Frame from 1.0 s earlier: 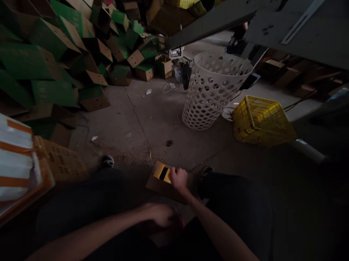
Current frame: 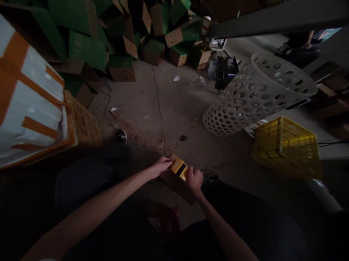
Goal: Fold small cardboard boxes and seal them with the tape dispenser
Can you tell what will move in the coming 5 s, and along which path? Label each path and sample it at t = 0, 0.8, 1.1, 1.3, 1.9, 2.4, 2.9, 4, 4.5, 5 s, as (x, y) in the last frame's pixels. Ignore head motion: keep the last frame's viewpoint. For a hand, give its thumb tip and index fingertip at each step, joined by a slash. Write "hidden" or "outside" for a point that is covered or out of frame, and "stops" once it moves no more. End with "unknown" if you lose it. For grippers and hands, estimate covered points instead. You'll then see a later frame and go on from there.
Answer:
yellow tape dispenser: (181, 169) (177, 166) stops
left hand: (176, 161)/(177, 163) (171, 160)/(173, 161) (169, 161)/(172, 163) (169, 160)/(171, 162) (168, 159)/(171, 159) (169, 158)/(172, 158) (166, 154)/(167, 156) (153, 151)/(152, 153) (161, 156)/(159, 158) (162, 159)/(162, 160)
right hand: (191, 166)/(188, 173) (186, 162)/(186, 172) (186, 162)/(185, 172) (186, 162)/(185, 171) (186, 162)/(186, 172) (184, 165)/(187, 165) (181, 165)/(184, 166) (180, 171)/(185, 166) (180, 167)/(186, 168) (180, 167)/(186, 167)

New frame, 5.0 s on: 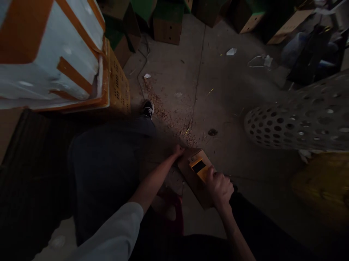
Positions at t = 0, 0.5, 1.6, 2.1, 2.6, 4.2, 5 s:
yellow tape dispenser: (200, 168) (200, 167) (200, 168) (199, 169) (199, 169) hidden (215, 198)
small brown cardboard box: (198, 178) (198, 178) (198, 178) (197, 179) (198, 180) (218, 201) (221, 205)
left hand: (184, 149)/(183, 150) (184, 150)/(184, 149) (184, 152)/(181, 149) (191, 144)/(195, 149) (199, 144)/(200, 143) (205, 157)/(212, 154) (213, 166)/(209, 167)
right hand: (207, 171)/(214, 172) (206, 173)/(213, 170) (205, 171)/(213, 173) (210, 169)/(212, 178) (210, 168)/(211, 179) unknown

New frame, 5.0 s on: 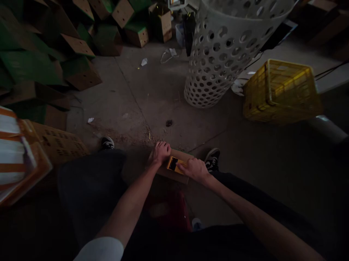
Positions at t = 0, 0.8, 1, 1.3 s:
yellow tape dispenser: (176, 165) (197, 172) stops
left hand: (169, 145)/(168, 148) (175, 148)/(173, 149) (189, 154)/(188, 156) (189, 154)/(187, 155)
right hand: (177, 163)/(189, 166) (199, 171)/(207, 172) stops

